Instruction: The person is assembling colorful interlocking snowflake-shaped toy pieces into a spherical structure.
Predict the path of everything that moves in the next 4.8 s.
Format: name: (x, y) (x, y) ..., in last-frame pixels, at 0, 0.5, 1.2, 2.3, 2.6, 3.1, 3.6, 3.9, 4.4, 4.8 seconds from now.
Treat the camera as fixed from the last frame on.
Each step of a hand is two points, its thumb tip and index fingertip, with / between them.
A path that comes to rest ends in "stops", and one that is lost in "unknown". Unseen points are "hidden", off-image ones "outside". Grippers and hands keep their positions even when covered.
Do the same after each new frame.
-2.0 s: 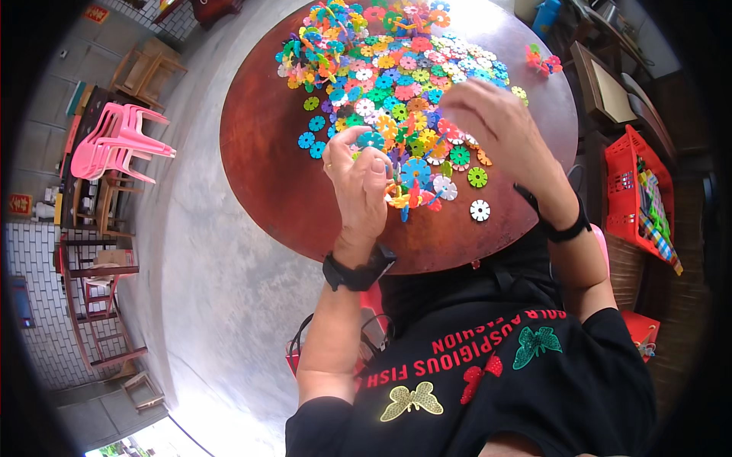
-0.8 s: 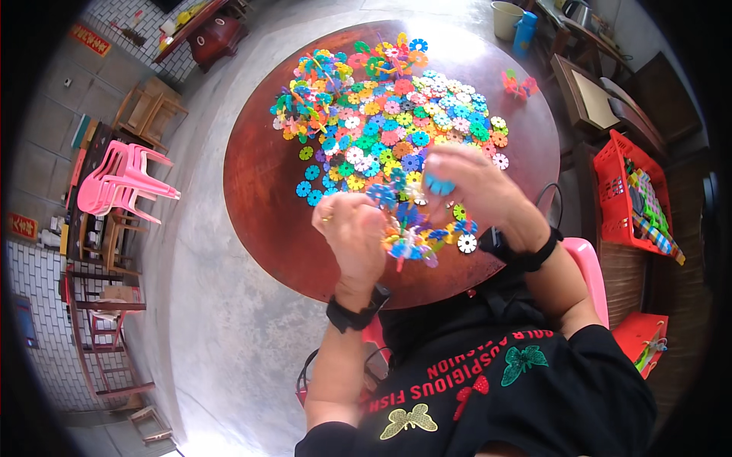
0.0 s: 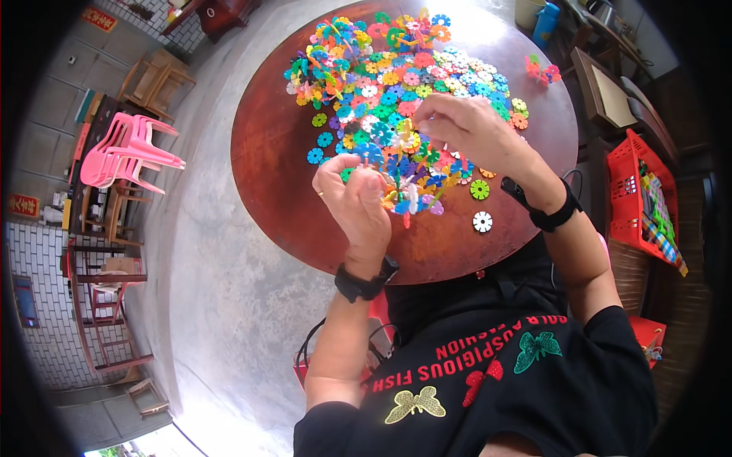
multicolored partly built snowflake ball: (403, 174) (409, 188) (423, 190) (407, 189) (408, 185) (411, 190) (420, 198) (415, 185) (409, 191) (416, 186)
left hand: (374, 171)/(377, 180) (419, 198)/(396, 164) (408, 171)/(398, 158) (382, 166)/(374, 166) (385, 160)/(373, 161) (405, 182)/(392, 155) (404, 175)/(394, 160) (399, 170)/(395, 169) (393, 172)/(394, 165) (413, 186)/(397, 159)
right hand: (422, 119)/(427, 116) (412, 142)/(415, 133) (413, 168)/(418, 159) (433, 103)/(434, 98) (431, 130)/(426, 110) (401, 179)/(396, 159) (406, 179)/(400, 168) (413, 122)/(411, 115) (415, 199)/(401, 184) (407, 183)/(406, 168)

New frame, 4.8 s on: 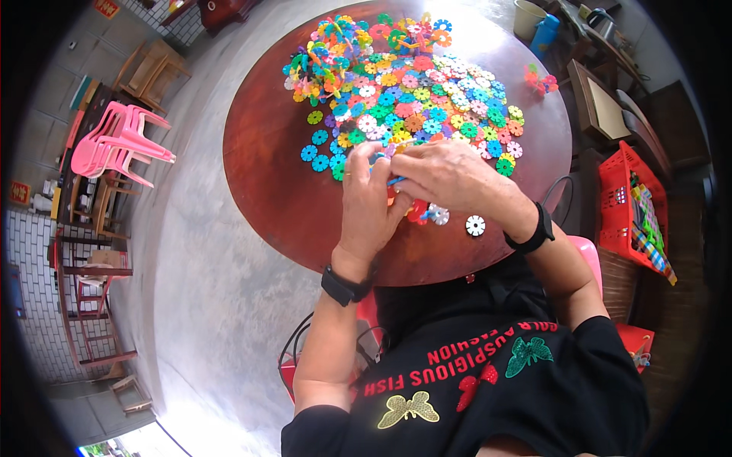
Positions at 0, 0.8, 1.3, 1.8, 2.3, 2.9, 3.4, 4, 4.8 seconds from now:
multicolored partly built snowflake ball: (412, 186) (399, 175) (395, 174) (413, 186) (417, 182) (401, 179) (404, 178) (405, 178) (406, 165)
blue snowflake piece: (395, 182) (480, 80) hidden hidden hidden hidden hidden hidden hidden
left hand: (408, 186)/(394, 158) (373, 177)/(370, 164) (375, 159)/(365, 154) (402, 175)/(383, 153) (391, 166)/(381, 167) (380, 158)/(375, 163) (401, 179)/(388, 149) (373, 166)/(371, 164) (413, 186)/(392, 159)
right hand: (402, 182)/(403, 168) (468, 92)/(459, 89) (411, 164)/(390, 150) (400, 178)/(395, 164) (412, 143)/(414, 139) (406, 171)/(398, 159) (390, 172)/(387, 159) (443, 72)/(434, 72) (413, 165)/(421, 159)

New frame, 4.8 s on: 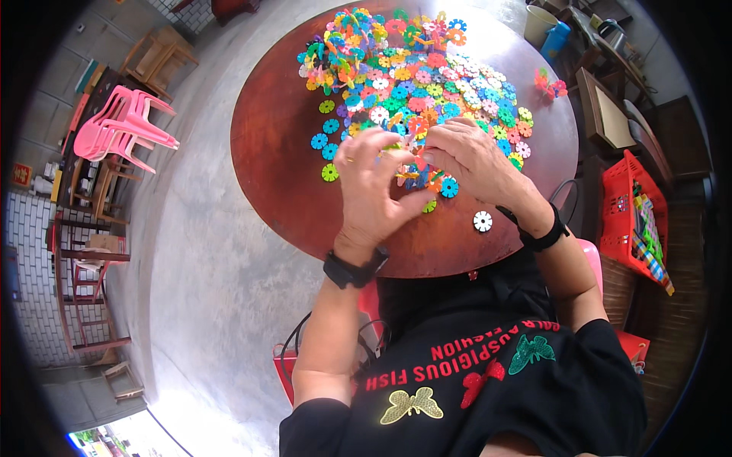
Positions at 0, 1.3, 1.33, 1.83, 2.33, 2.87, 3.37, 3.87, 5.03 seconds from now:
multicolored partly built snowflake ball: (417, 158) (421, 169) (421, 170) (407, 171) (420, 174) (423, 179) (419, 160) (415, 171) (310, 139)
pile of loose snowflake pieces: (426, 105) (426, 105) (426, 105) (426, 105) (426, 105) (426, 105) (426, 105) (426, 105) (433, 119)
left hand: (423, 180)/(403, 151) (415, 168)/(410, 159) (413, 167)/(410, 160) (364, 140)/(348, 137) (421, 168)/(402, 140) (414, 154)/(400, 145) (378, 144)/(382, 137) (372, 149)/(372, 134) (278, 160)/(275, 148)
right hand: (425, 158)/(433, 153) (406, 158)/(414, 158) (406, 160)/(414, 162) (457, 110)/(451, 99) (418, 159)/(418, 148) (411, 142)/(416, 135) (462, 102)/(451, 83) (459, 168)/(447, 116) (437, 233)/(404, 217)

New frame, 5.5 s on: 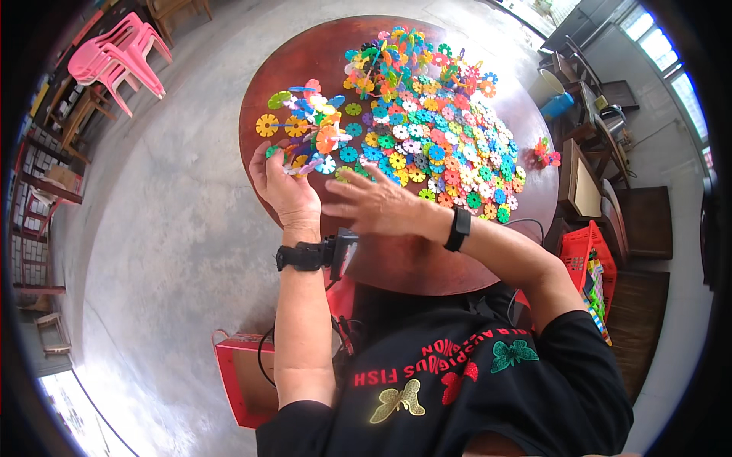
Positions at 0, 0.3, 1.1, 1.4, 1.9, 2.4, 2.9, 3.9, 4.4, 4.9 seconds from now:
multicolored partly built snowflake ball: (307, 129) (306, 128) (345, 136) (379, 146) (418, 176) (402, 185) (373, 177) (391, 178) (437, 191) (445, 215)
left hand: (276, 146)/(267, 138) (276, 145)/(266, 137) (313, 142)/(304, 132) (346, 148)/(336, 134) (367, 148)/(376, 139) (378, 164)/(402, 166) (342, 157)/(366, 155) (372, 151)/(379, 145) (438, 210)/(437, 181) (457, 215)/(442, 199)
right hand: (352, 223)/(328, 199) (393, 156)/(379, 130) (393, 143)/(388, 113) (452, 146)/(450, 132) (443, 168)/(442, 150) (436, 171)/(439, 155) (481, 338)/(495, 321) (480, 188)/(471, 190) (449, 179)/(449, 183) (467, 189)/(461, 195)

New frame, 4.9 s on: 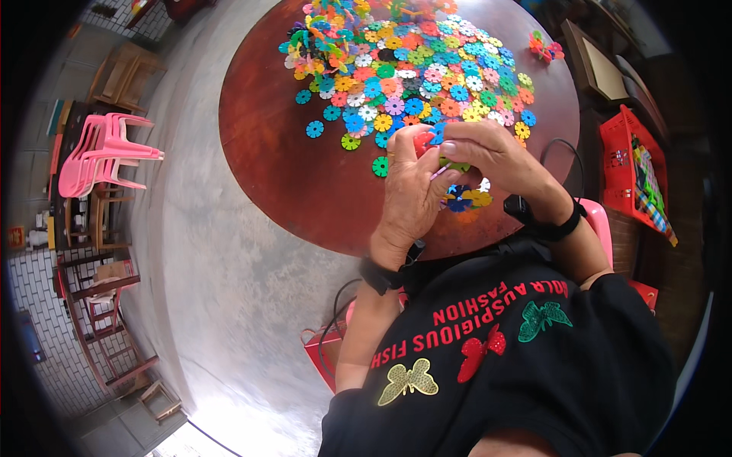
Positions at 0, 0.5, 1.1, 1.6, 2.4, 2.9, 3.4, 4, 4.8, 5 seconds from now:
multicolored partly built snowflake ball: (448, 169) (405, 160) (416, 149) (422, 161) (418, 158) (419, 147) (429, 168) (422, 159) (426, 146) (414, 141)
blue snowflake piece: hidden hidden hidden hidden hidden hidden (412, 159) (436, 156) hidden hidden
left hand: (460, 167)/(443, 149) (397, 148)/(394, 157) (424, 152)/(408, 147) (432, 162)/(415, 141) (419, 156)/(402, 141) (420, 156)/(407, 132) (419, 163)/(409, 142) (416, 156)/(407, 152) (424, 153)/(412, 139) (421, 154)/(402, 133)
right hand: (460, 132)/(459, 140) (583, 73)/(570, 65) (446, 140)/(452, 128) (430, 163)/(431, 151) (434, 110)/(438, 107) (428, 139)/(438, 136) (417, 154)/(432, 154) (430, 138)/(431, 151) (422, 114)/(434, 123) (420, 131)/(431, 136)

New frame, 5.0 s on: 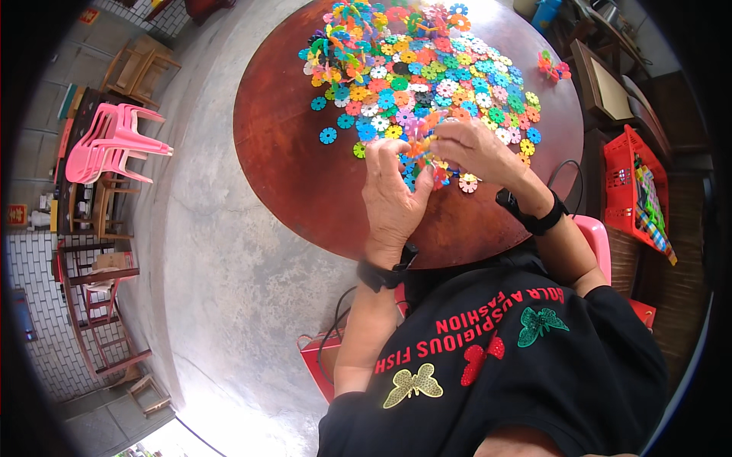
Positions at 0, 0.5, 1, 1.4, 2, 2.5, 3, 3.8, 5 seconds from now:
multicolored partly built snowflake ball: (426, 153) (427, 168) (413, 147) (423, 158) (423, 171) (405, 152) (417, 148) (422, 168) (424, 175)
left hand: (431, 166)/(414, 145) (425, 173)/(420, 158) (411, 155)/(403, 152) (435, 170)/(423, 154) (423, 171)/(415, 159) (401, 156)/(397, 153) (426, 163)/(415, 148) (424, 165)/(414, 154) (422, 170)/(411, 158)
right hand: (431, 144)/(441, 149) (428, 166)/(438, 168) (467, 112)/(469, 108) (426, 129)/(436, 140) (419, 166)/(431, 166) (444, 128)/(453, 131) (426, 134)/(430, 139) (420, 164)/(430, 162) (418, 172)/(431, 170)

